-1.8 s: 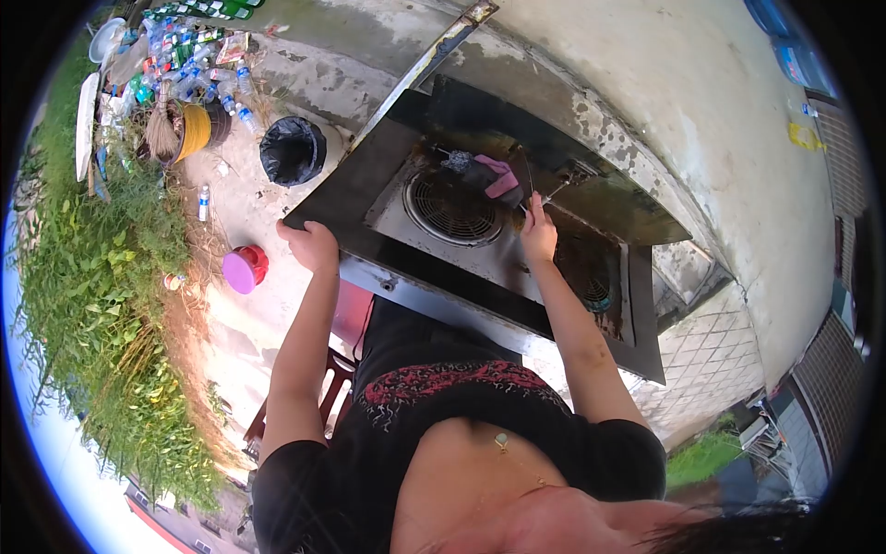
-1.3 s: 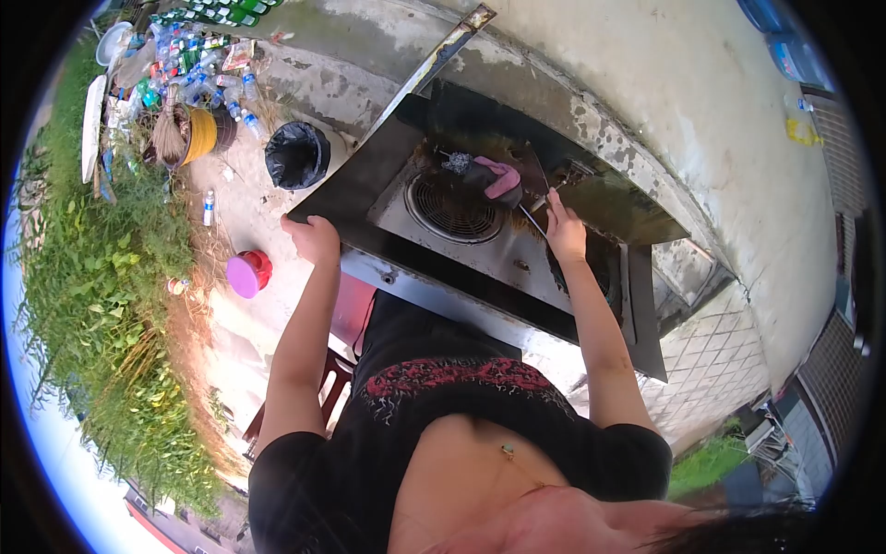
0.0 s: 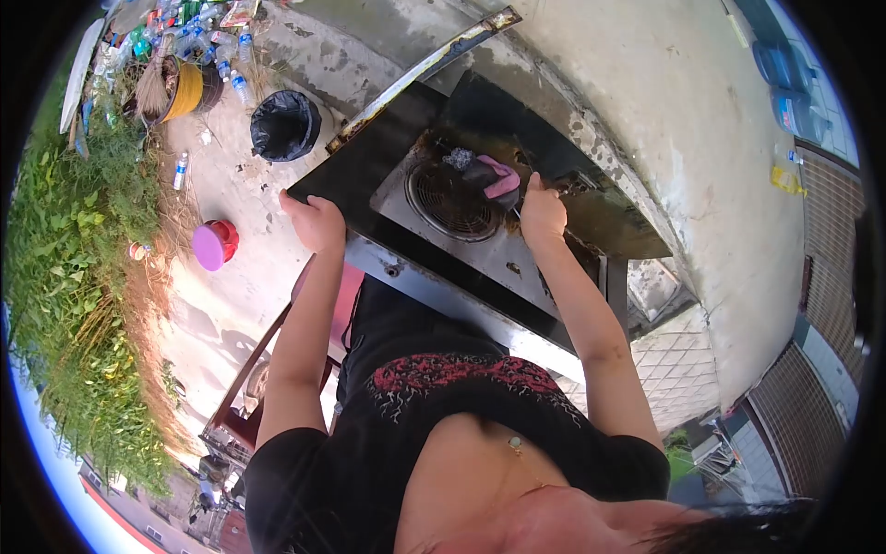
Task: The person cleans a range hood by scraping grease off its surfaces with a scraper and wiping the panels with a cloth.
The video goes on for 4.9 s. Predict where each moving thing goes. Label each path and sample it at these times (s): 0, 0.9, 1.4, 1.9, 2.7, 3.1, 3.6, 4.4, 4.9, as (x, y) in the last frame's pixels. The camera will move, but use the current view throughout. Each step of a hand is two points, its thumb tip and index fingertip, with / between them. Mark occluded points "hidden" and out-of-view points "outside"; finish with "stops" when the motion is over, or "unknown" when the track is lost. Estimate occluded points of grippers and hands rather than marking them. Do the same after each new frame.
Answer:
metal scraper with wooden handle: (530, 166) (507, 157) (540, 174) (525, 175) (520, 161) (524, 162) (511, 159) (498, 158) (511, 161)
right hand: (533, 196)/(538, 174) (516, 177)/(518, 170) (550, 210)/(546, 180) (529, 208)/(534, 184) (533, 195)/(528, 167) (537, 194)/(535, 171) (522, 172)/(529, 171) (511, 174)/(514, 170) (522, 186)/(523, 167)

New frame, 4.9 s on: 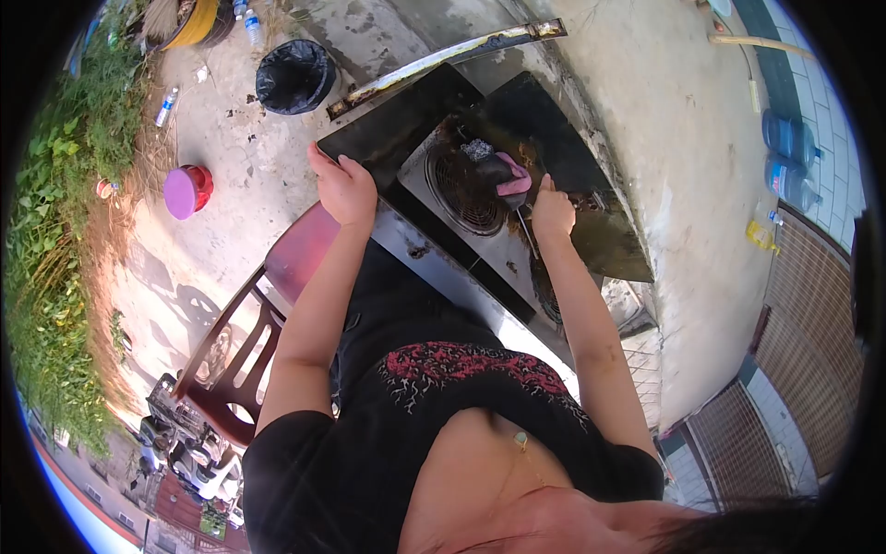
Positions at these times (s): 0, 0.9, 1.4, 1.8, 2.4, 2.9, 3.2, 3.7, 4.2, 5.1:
metal scraper with wooden handle: (540, 168) (538, 162) (555, 191) (542, 196) (532, 197) (529, 189) (526, 183) (518, 167) (536, 185) (521, 154)
left hand: (342, 155)/(311, 143) (343, 156)/(310, 143) (345, 157)/(310, 142) (474, 163)/(473, 148) (508, 197)/(506, 194) (527, 181)/(511, 175) (524, 170)/(507, 164) (514, 159)/(512, 158) (550, 192)/(522, 174) (534, 159)/(505, 147)
right hand: (545, 193)/(549, 176) (546, 180)/(550, 172) (555, 215)/(562, 197) (537, 224)/(547, 214) (525, 218)/(535, 210) (519, 208)/(528, 202) (515, 203)/(524, 197) (515, 188)/(525, 180) (524, 208)/(532, 203) (519, 178)/(525, 170)

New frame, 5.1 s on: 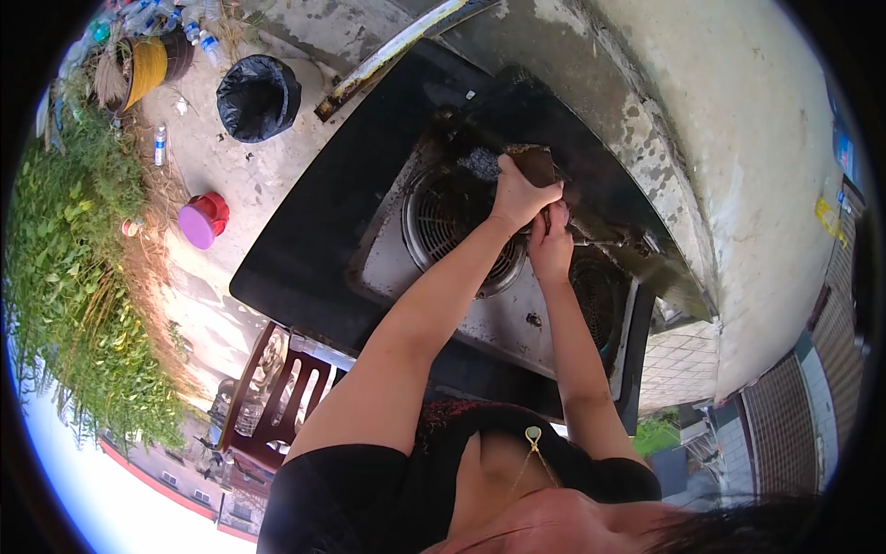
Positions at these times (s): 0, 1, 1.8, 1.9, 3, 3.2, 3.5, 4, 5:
metal scraper with wooden handle: (539, 175) (566, 201) (574, 214) (574, 214) (574, 217) (568, 209) (563, 203) (539, 177) (531, 187)
left hand: (558, 183)/(515, 165) (578, 218)/(542, 192) (587, 233)/(552, 205) (585, 231)/(550, 202) (588, 236)/(556, 206) (583, 229)/(548, 199) (577, 222)/(546, 194) (564, 193)/(533, 177) (531, 184)/(516, 181)
right hand: (538, 213)/(547, 198) (553, 234)/(574, 213) (562, 246)/(578, 230) (559, 245)/(579, 225) (558, 252)/(577, 233) (552, 245)/(571, 228) (549, 239)/(567, 222) (541, 220)/(554, 197) (537, 231)/(547, 225)

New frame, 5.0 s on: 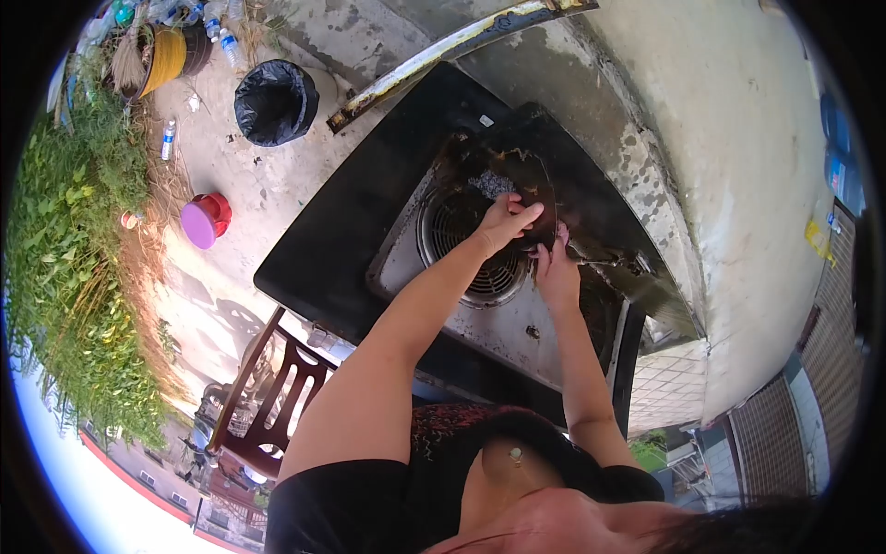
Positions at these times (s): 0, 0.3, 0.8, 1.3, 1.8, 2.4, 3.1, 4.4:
metal scraper with wooden handle: (537, 208) (530, 207) (528, 205) (521, 183) (513, 198) (461, 242) (443, 264) (558, 233)
dark brown grease clump: hidden hidden hidden (498, 147) (483, 156) (395, 192) (399, 187) hidden
left hand: (537, 205)/(522, 202) (483, 160)/(478, 160) (489, 162)/(483, 157) (510, 142)/(499, 142) (502, 177)/(503, 144) (419, 200)/(427, 183) (427, 210)/(431, 200) (244, 205)/(263, 192)
right hand: (540, 248)/(550, 243) (525, 236)/(533, 234) (522, 232)/(532, 230) (514, 211)/(527, 202) (515, 235)/(510, 228) (468, 279)/(461, 279) (458, 304)/(454, 299) (545, 248)/(562, 236)

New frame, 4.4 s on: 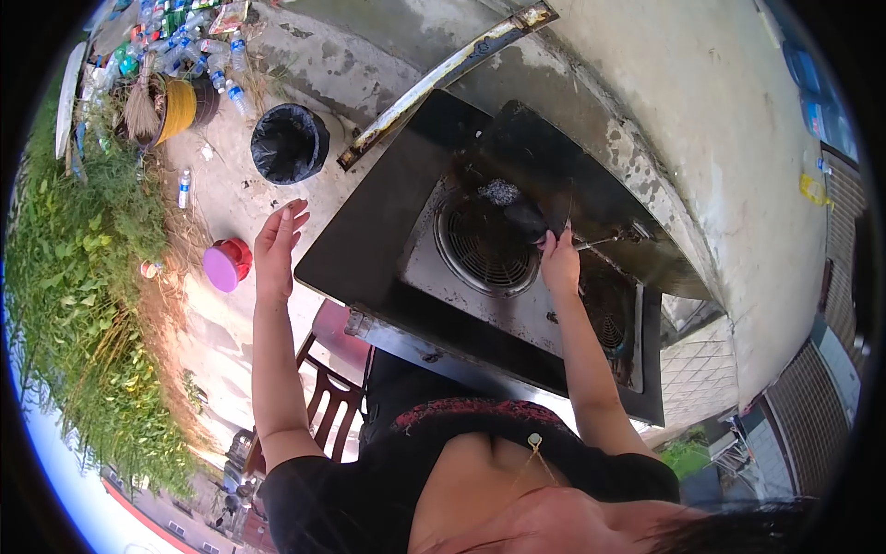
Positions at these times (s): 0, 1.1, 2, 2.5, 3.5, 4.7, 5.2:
metal scraper with wooden handle: (559, 217) (547, 209) (515, 194) (576, 214) (486, 187) (485, 183) (483, 176)
left hand: (285, 208)/(299, 200) (310, 230)/(312, 210) (309, 228)/(311, 209) stops
right hand: (550, 232)/(563, 220) (538, 228)/(555, 212) (511, 216)/(523, 204) (584, 248)/(586, 221) (501, 213)/(510, 207) (510, 219)/(503, 187) (510, 208)/(498, 179)

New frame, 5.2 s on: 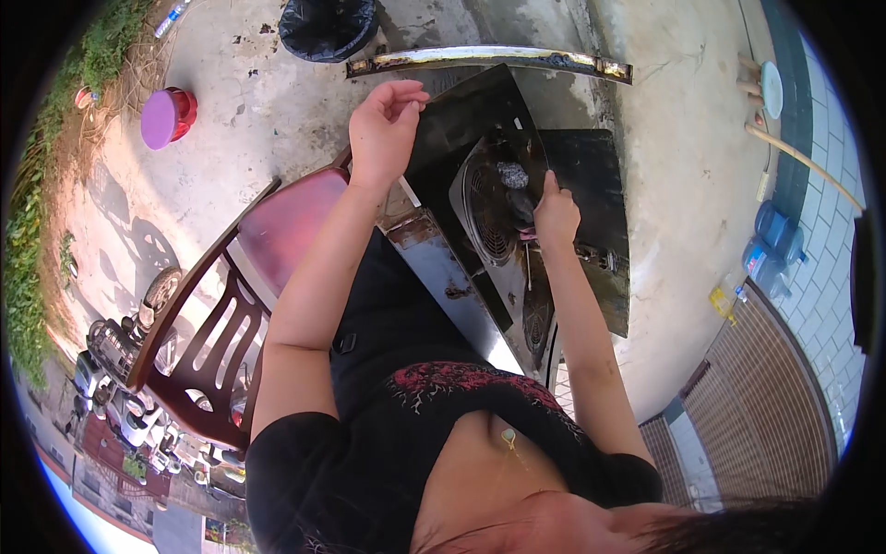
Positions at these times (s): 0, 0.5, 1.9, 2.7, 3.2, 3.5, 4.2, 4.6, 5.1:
metal scraper with wooden handle: (541, 162) (577, 235) (549, 214) (563, 163) (552, 253) (589, 292) (587, 394) (578, 380) (587, 339)
small brown grease scrap: hidden hidden hidden (555, 120) (591, 203) (553, 192) hidden hidden hidden
left hand: (415, 103)/(420, 88) (413, 100)/(418, 87) (413, 107)/(418, 96) (425, 110)/(432, 100) (566, 215)/(582, 209) (539, 191)/(554, 187) outside (460, 44)/(477, 19) (581, 328)/(579, 326)
right hand: (548, 198)/(552, 171) (568, 261)/(585, 248) (538, 231)/(551, 225) (551, 202)/(561, 188) (547, 311)/(556, 279) (573, 342)/(574, 316) (566, 409)/(571, 398) (553, 389)/(566, 387) (542, 359)/(573, 367)

